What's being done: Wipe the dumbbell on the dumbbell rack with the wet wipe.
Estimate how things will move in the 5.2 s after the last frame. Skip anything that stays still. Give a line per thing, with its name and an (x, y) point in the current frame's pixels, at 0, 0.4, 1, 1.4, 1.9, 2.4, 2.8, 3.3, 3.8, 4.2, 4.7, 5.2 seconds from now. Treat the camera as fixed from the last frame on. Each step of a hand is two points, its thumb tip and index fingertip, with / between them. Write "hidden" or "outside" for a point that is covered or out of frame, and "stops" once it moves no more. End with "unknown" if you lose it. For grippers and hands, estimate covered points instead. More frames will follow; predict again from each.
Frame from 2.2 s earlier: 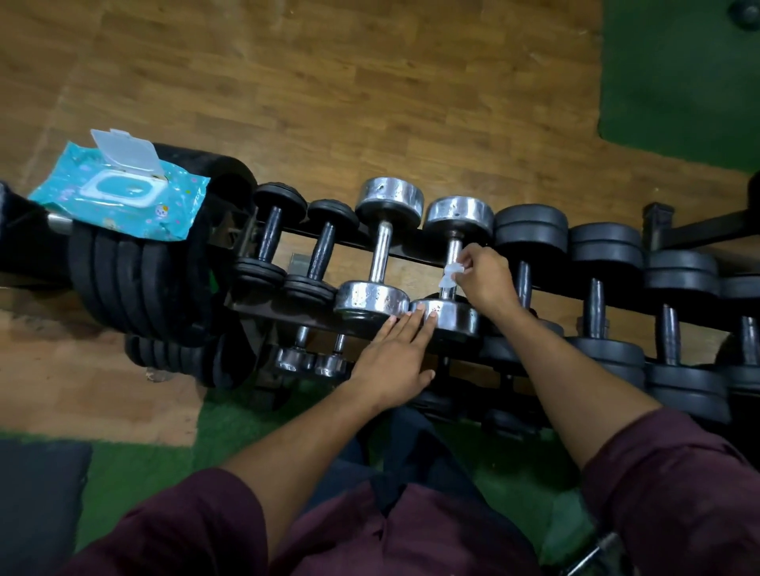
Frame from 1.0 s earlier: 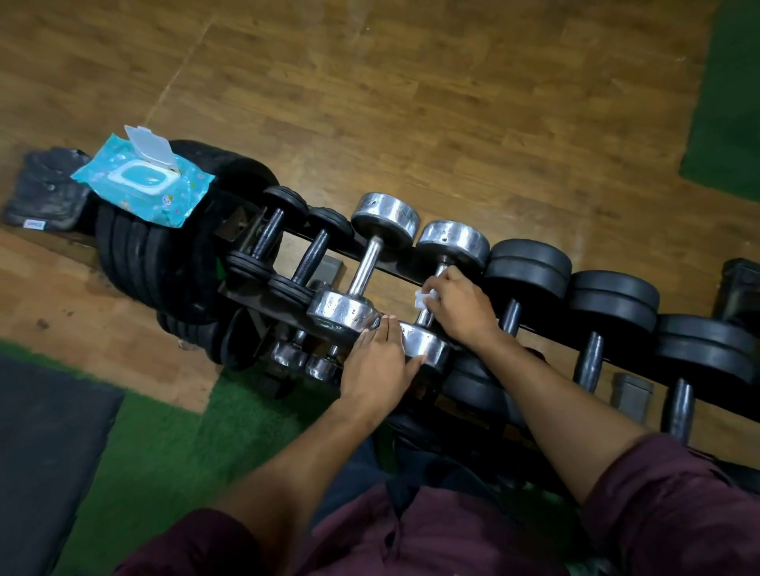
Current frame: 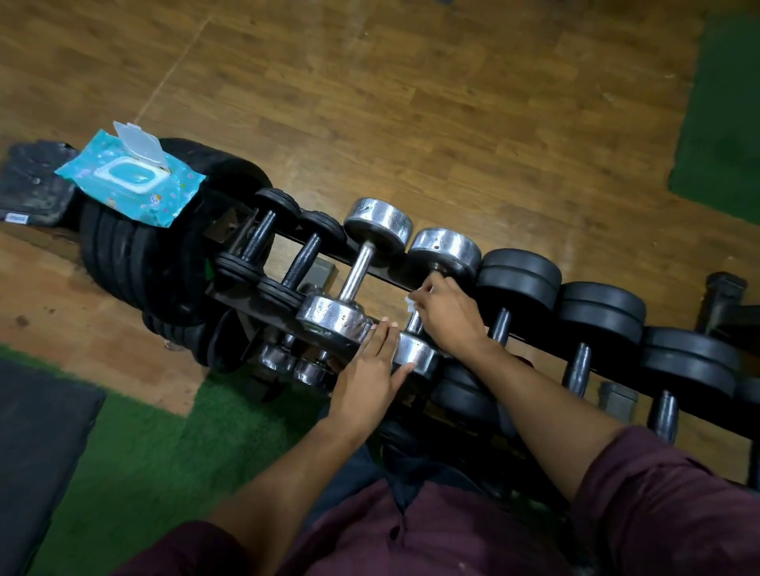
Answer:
crumpled white wet wipe: (412, 302) (414, 297) (424, 280) (425, 280) (424, 287) (439, 301) (406, 305) (410, 311) (468, 321) (483, 350) (493, 327) (497, 318)
left hand: (412, 360)/(395, 317) (416, 392)/(407, 340) (416, 395)/(408, 340) (420, 370)/(405, 321) (415, 356)/(404, 313) (414, 354)/(403, 311) (415, 355)/(404, 312) (414, 356)/(402, 313) (444, 377)/(433, 330) (481, 412)/(466, 356) (478, 414)/(465, 358) (472, 419)/(466, 358)
right hand: (419, 303)/(414, 298) (425, 307)/(416, 294) (440, 295)/(428, 275) (437, 291)/(428, 275) (434, 295)/(429, 279) (434, 316)/(428, 303) (429, 329)/(415, 300) (430, 315)/(422, 313) (481, 323)/(479, 331) (495, 352)/(482, 350) (510, 336)/(493, 322) (506, 324)/(508, 326)

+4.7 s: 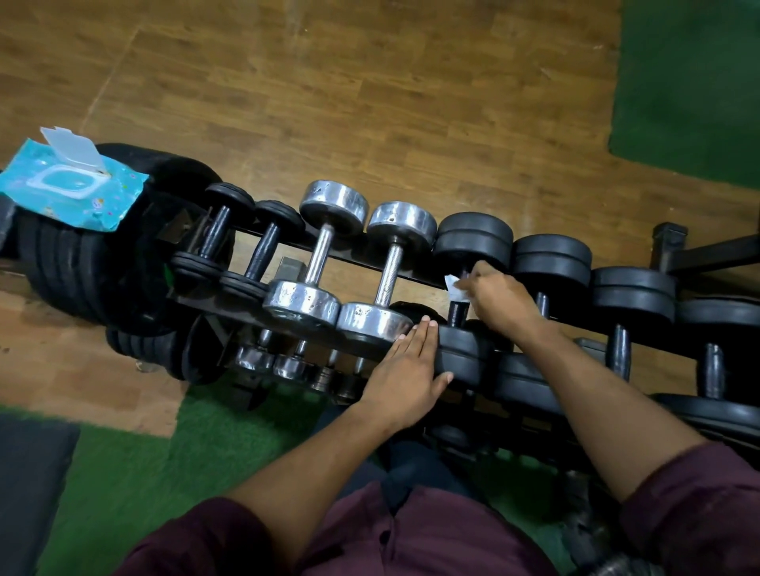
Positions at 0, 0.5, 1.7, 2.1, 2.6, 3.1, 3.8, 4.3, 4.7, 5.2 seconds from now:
crumpled white wet wipe: (456, 289) (458, 279) (469, 317) (481, 283) (471, 323) (457, 270) (446, 297) (438, 316) (477, 325) (534, 320)
left hand: (450, 369)/(432, 319) (444, 375)/(433, 320) (472, 366)/(427, 319) (472, 364)/(428, 318) (473, 364)/(429, 317) (473, 364)/(428, 317) (471, 366)/(428, 318) (471, 365)/(428, 319) (472, 365)/(427, 318) (523, 383)/(496, 332)
right hand: (472, 294)/(456, 284) (468, 284)/(470, 285) (464, 328)/(476, 332) (481, 293)/(481, 289) (477, 330)/(482, 328) (478, 269)/(476, 271) (444, 305)/(453, 300) (439, 309)/(452, 317) (479, 324)/(489, 331) (545, 317)/(541, 318)

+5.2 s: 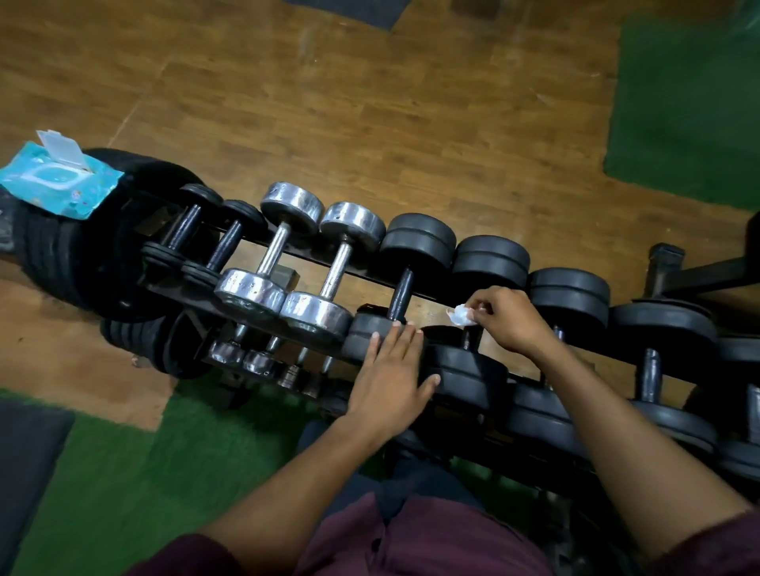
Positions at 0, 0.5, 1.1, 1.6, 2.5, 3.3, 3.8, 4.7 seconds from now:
crumpled white wet wipe: (461, 315) (483, 334) (473, 319) (470, 323) (491, 319) (486, 345) (485, 346) (462, 312)
left hand: (436, 370)/(418, 322) (458, 402)/(447, 347) (460, 407)/(449, 347) (485, 386)/(441, 338) stops
right hand: (471, 312)/(468, 313) (489, 336)/(488, 336) (473, 324)/(469, 317) (472, 330)/(462, 322) (492, 330)/(496, 342) (491, 352)/(486, 355) (485, 359)/(482, 361) (480, 305)/(474, 305)

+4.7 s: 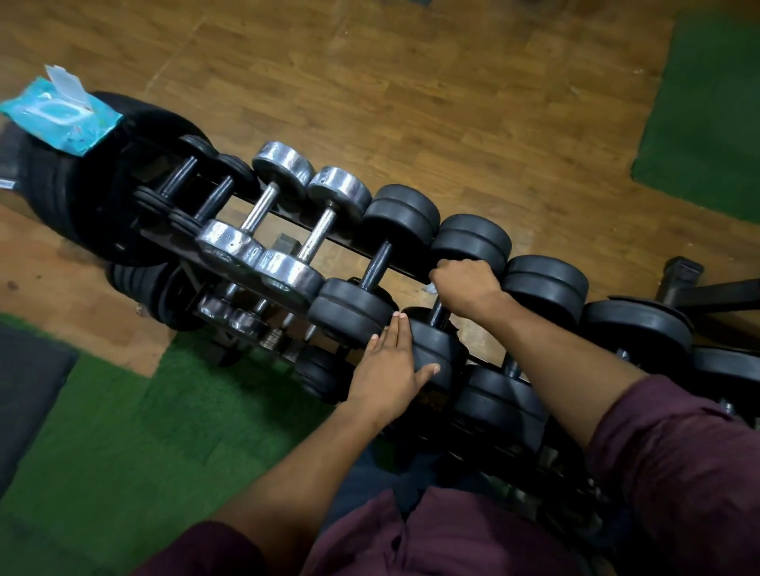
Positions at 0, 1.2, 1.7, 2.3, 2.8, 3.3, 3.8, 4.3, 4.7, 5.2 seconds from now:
crumpled white wet wipe: (431, 289) (445, 326) (473, 322) (510, 362) (507, 355) (512, 345) (535, 329) (539, 340) (531, 372) (532, 368)
left hand: (436, 362)/(402, 310) (435, 362)/(401, 311) (459, 377)/(433, 321) (497, 420)/(491, 362) (496, 425)/(484, 363) (530, 413)/(477, 355) stops
right hand: (449, 283)/(444, 282) (456, 338)/(450, 336) (485, 322)/(478, 313) (517, 374)/(505, 368) (513, 363)/(508, 363) (525, 357)/(513, 343) (543, 328)/(535, 341) (533, 363)/(531, 355) (537, 376)/(539, 373) (534, 378)/(540, 375)

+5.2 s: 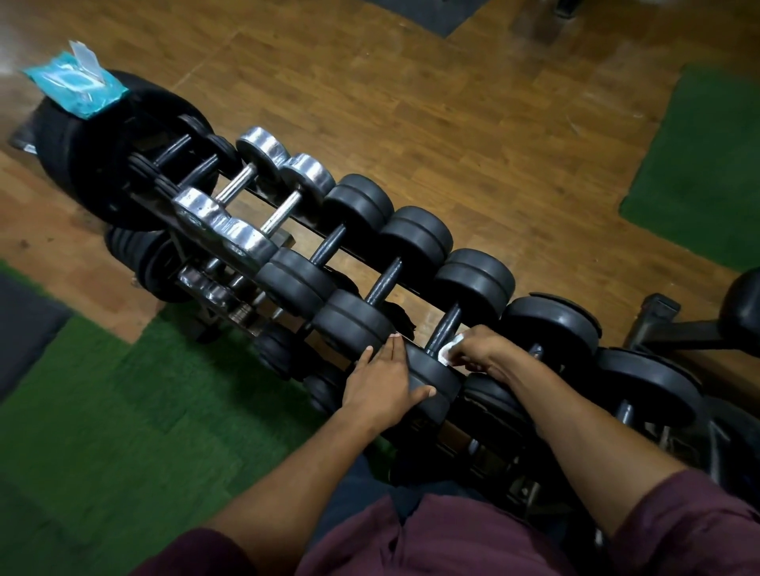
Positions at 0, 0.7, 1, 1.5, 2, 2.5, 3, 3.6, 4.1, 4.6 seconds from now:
crumpled white wet wipe: (450, 350) (447, 350) (441, 347) (429, 341) (418, 336) (497, 350) (521, 371) (531, 353) (538, 351) (540, 382)
left hand: (433, 383)/(399, 325) (434, 383)/(398, 325) (433, 382)/(397, 325) (434, 382)/(396, 324) (433, 381)/(397, 326) (472, 382)/(448, 334) (504, 417)/(488, 363) (501, 425)/(488, 364) (500, 425)/(488, 363) (524, 417)/(482, 361)
right hand: (451, 361)/(455, 357) (449, 363)/(456, 359) (450, 309)/(441, 308) (426, 334)/(436, 347) (419, 330)/(432, 349) (506, 339)/(493, 343) (524, 368)/(515, 361) (547, 362)/(542, 343) (546, 359)/(544, 364) (538, 385)/(538, 388)

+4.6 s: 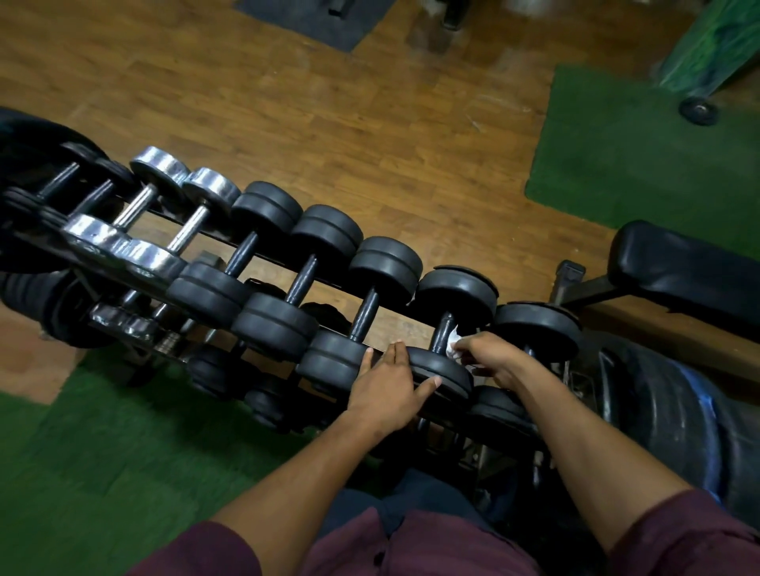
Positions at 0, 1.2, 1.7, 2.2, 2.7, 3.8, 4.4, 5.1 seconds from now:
crumpled white wet wipe: (455, 344) (449, 348) (448, 314) hidden hidden (457, 334) (511, 355) (528, 359)
left hand: (437, 374)/(398, 334) (443, 373)/(397, 334) (443, 373)/(397, 335) (443, 373)/(396, 334) (444, 373)/(397, 334) (443, 373)/(397, 335) (511, 420)/(501, 366) (508, 425)/(507, 374)
right hand: (454, 347)/(453, 350) (454, 362)/(457, 360) (462, 318)/(459, 311) (441, 336)/(438, 339) (440, 351)/(443, 360) (461, 344)/(455, 331) (523, 355)/(516, 345) (539, 372)/(528, 354)

